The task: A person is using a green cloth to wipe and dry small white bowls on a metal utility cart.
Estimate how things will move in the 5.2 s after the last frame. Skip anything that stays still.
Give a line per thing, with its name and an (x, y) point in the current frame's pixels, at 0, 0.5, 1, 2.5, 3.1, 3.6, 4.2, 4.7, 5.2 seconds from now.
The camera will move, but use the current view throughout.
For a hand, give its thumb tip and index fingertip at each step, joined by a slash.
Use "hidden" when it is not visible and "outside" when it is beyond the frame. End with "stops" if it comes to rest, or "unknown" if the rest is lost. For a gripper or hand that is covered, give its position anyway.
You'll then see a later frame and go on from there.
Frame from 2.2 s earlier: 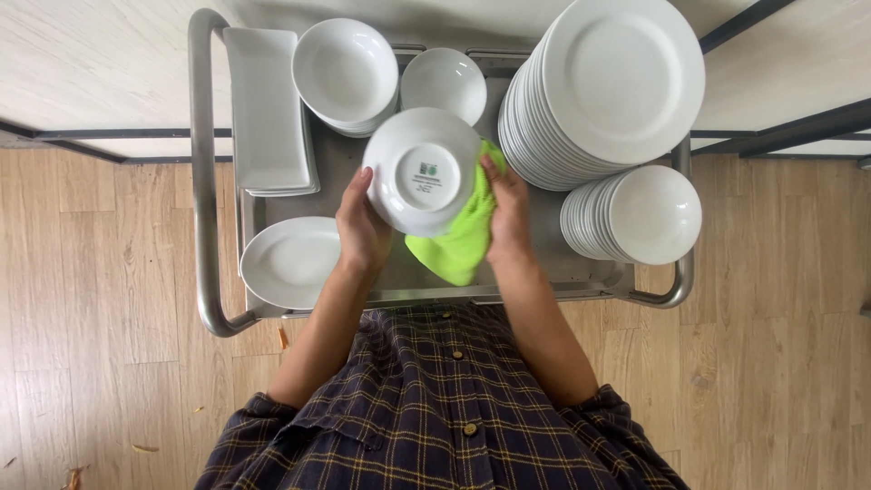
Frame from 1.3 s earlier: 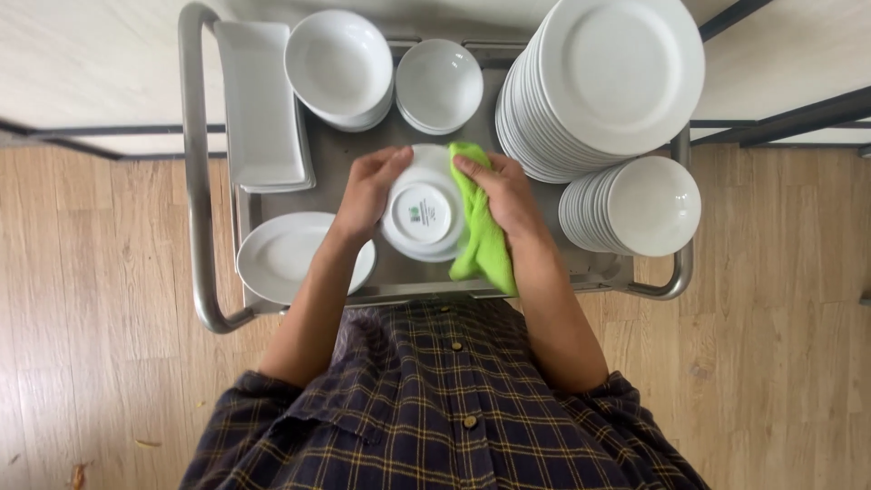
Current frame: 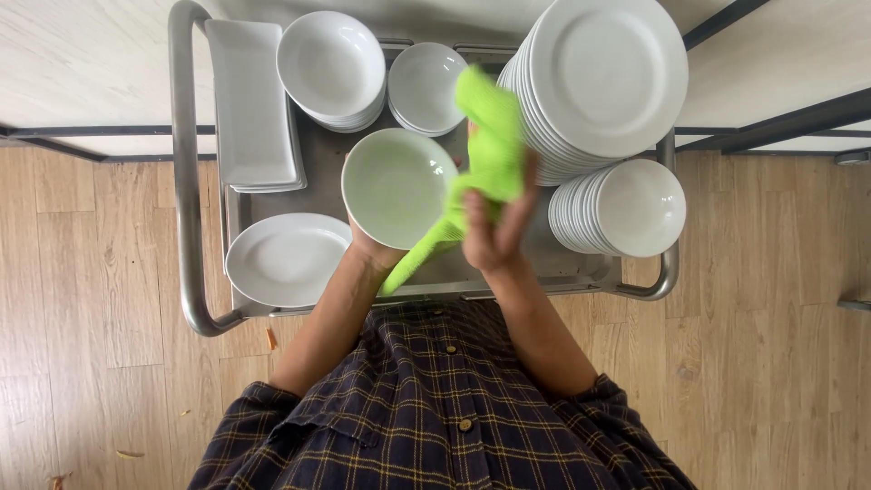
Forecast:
green cloth: (483, 163) (409, 230) (437, 259) (432, 181) (431, 206) (445, 227) (453, 160) (550, 271) (543, 250)
small white bowl: (399, 188) (399, 195) (401, 178) (432, 89) stops
small white bowl: (331, 64) (331, 64) (331, 64) (331, 64) (333, 62) (337, 78) (413, 163) (480, 237) (508, 231)
left hand: (357, 162)/(421, 152) (336, 163)/(398, 147) (355, 158)/(396, 141) (356, 157)/(362, 145) (358, 114)/(358, 105) (358, 113)/(354, 110) (397, 189)/(413, 180) (407, 238)/(416, 231) (482, 232)/(505, 202)
right hand: (468, 194)/(497, 152) (417, 228)/(425, 253) (440, 190)/(433, 193) (460, 115)/(455, 127) (472, 162)/(466, 160) (492, 183)/(475, 178) (406, 232)/(406, 179) (517, 204)/(500, 203) (514, 271)/(525, 260)

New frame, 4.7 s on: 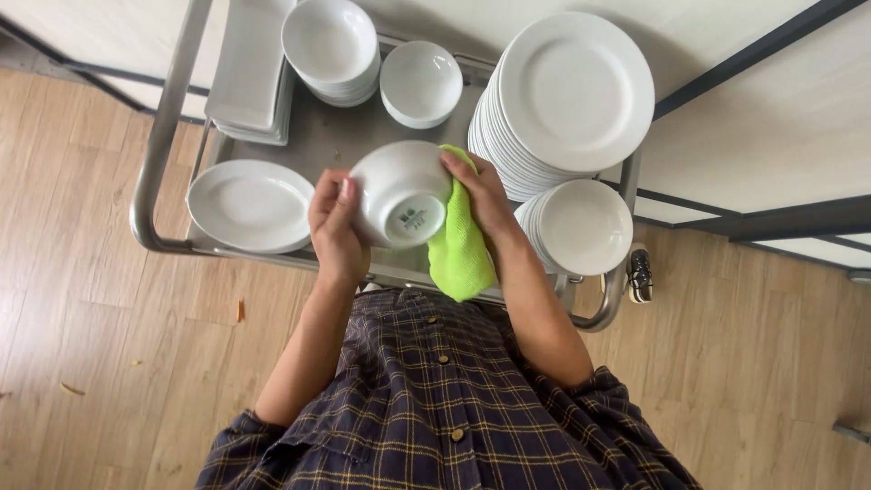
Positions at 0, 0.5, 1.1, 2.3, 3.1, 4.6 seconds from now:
green cloth: (460, 238) (461, 222) (419, 179) (391, 156) (461, 152) (428, 192)
small white bowl: (404, 193) (431, 195) (400, 196) (343, 167) (405, 170) (388, 188)
left hand: (343, 185)/(356, 184) (403, 185)/(444, 177) (375, 166)/(428, 165) (306, 131)/(354, 153) (337, 161)/(406, 168) (327, 147)/(411, 149)
right hand: (434, 160)/(427, 163) (429, 234)/(443, 226) (376, 254)/(387, 191) (407, 129)/(418, 118) (444, 180)/(456, 169) (434, 142)/(453, 103)

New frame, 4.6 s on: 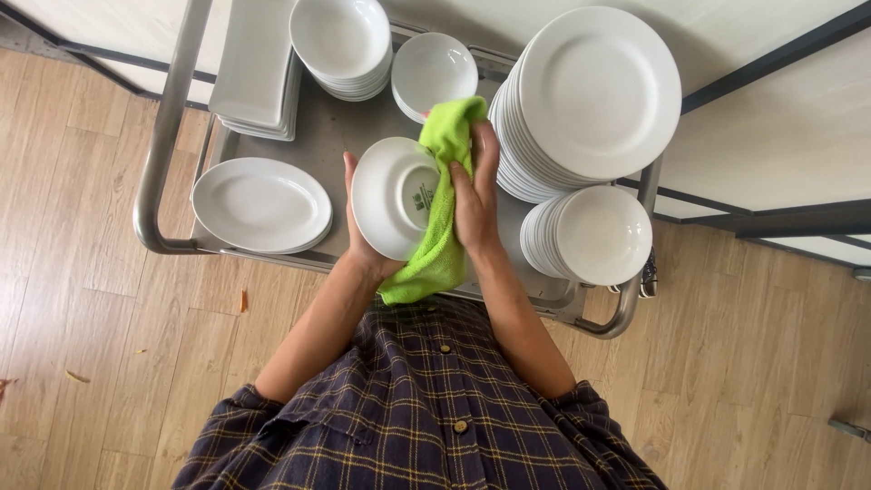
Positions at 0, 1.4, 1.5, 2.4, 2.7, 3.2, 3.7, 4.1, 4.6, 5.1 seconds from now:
green cloth: (444, 204) (410, 206) (419, 182) (379, 203) (412, 208) (449, 188) (439, 193) (459, 176) (393, 194) (411, 184)
small white bowl: (401, 199) (396, 209) (392, 196) (383, 193) (380, 192) (428, 137) (409, 152) (411, 169) (398, 170) (384, 165)
left hand: (340, 159)/(426, 159) (359, 153)/(428, 153) (356, 153)/(426, 153) (330, 190)/(352, 146) (325, 153)/(411, 152) (365, 161)/(425, 172) (372, 135)/(425, 139) (357, 137)/(430, 132) (353, 141)/(414, 138) (351, 141)/(414, 134)
right hand: (452, 153)/(471, 111) (421, 170)/(421, 133) (407, 211)/(425, 147) (357, 178)/(364, 137) (396, 161)/(395, 133) (434, 175)/(466, 138) (432, 207)/(438, 191) (461, 176)/(481, 136) (396, 232)/(392, 215) (409, 188)/(413, 194)

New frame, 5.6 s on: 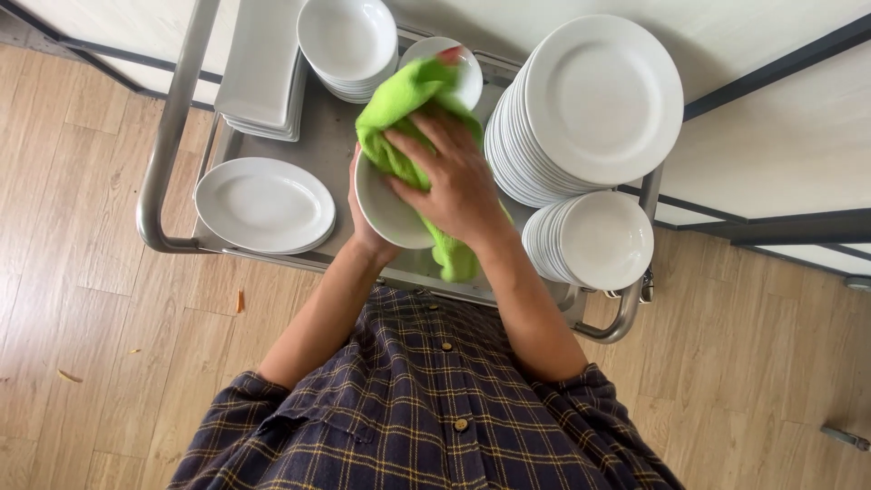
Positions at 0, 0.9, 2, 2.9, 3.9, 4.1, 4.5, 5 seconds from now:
green cloth: (415, 122) (430, 225) (415, 201) (428, 166) (429, 160) (425, 165) (416, 190) (439, 200)
small white bowl: (403, 191) (403, 189) (400, 115) (436, 73) stops
small white bowl: (347, 35) (347, 35) (347, 35) (347, 35) (347, 35) (347, 35) (346, 30) (361, 66)
left hand: (347, 144)/(410, 133) (388, 218)/(387, 140) (354, 97)/(358, 79) (413, 95)/(387, 69) (408, 105)/(391, 81) (377, 102)/(373, 72) (370, 78)/(366, 67) (345, 69)/(352, 70)
right hand: (391, 164)/(397, 128) (415, 182)/(417, 188) (430, 137)/(445, 128) (463, 100)/(474, 89) (469, 94)/(485, 97) (466, 120)/(468, 121) (453, 155)/(449, 157) (494, 172)/(481, 176)

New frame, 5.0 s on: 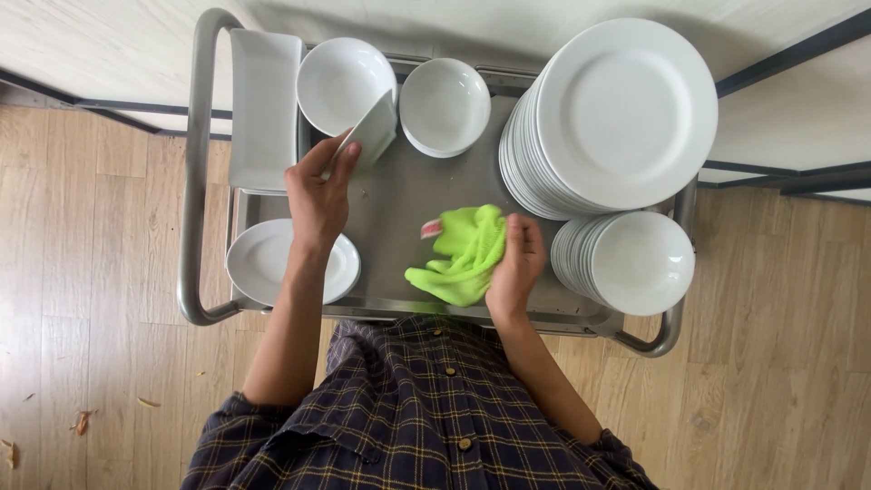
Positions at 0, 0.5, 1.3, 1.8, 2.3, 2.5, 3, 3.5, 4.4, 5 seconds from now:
green cloth: (463, 255) (411, 207) (497, 319) (503, 300) (445, 230) (429, 273) (461, 246) (439, 244) (430, 265) (433, 257)
small white bowl: (366, 133) (405, 253) (464, 261) (462, 262) (442, 275) (440, 250) (427, 266) (431, 279) (428, 233) (405, 264)
left hand: (351, 146)/(358, 142) (380, 231)/(396, 235) (405, 239)/(440, 223) (418, 257)/(452, 242) (409, 262)/(446, 244) (398, 261)/(429, 242) (377, 263)/(421, 242) (389, 266)/(431, 252) (395, 231)/(430, 213) (363, 255)/(406, 232)
right hand: (515, 220)/(503, 224) (409, 254)/(410, 216) (505, 258)/(499, 254) (552, 244)/(539, 231) (451, 279)/(447, 242) (422, 315)/(413, 286) (462, 255)/(459, 219) (434, 262)/(431, 225) (426, 289)/(437, 277) (431, 285)/(427, 267)

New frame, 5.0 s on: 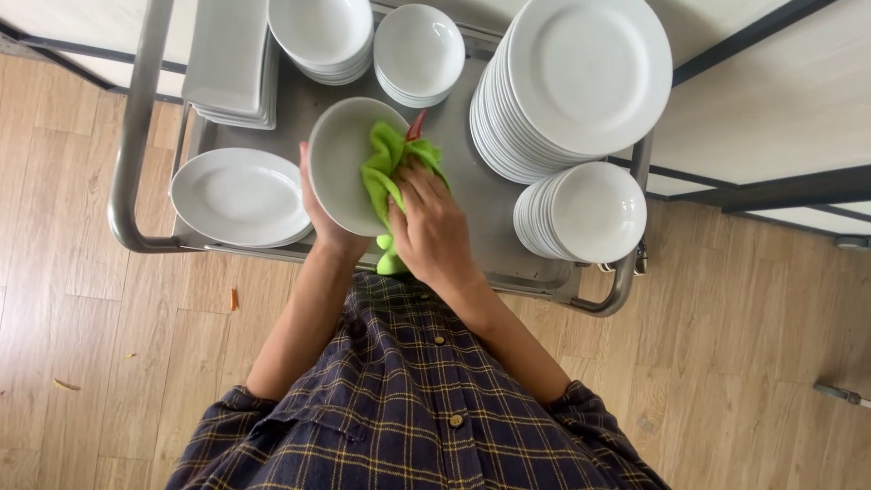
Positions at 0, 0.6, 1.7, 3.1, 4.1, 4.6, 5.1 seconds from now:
green cloth: (395, 170) (369, 176) (459, 193) (438, 206) (451, 202) (460, 197) (452, 189)
small white bowl: (365, 166) (382, 172) (364, 175) (404, 201) (413, 183) stops
left hand: (321, 145)/(369, 131) (323, 158)/(361, 149) (338, 169)/(381, 154) (382, 166)/(395, 179) (364, 151)/(389, 173) (387, 147)/(400, 133) (382, 132)/(395, 133)
right hand: (391, 198)/(388, 181) (361, 216)/(345, 180) (524, 146)/(502, 132) (407, 151)/(419, 130) (433, 151)/(445, 149) (452, 154)/(454, 144) (432, 150)/(445, 143)

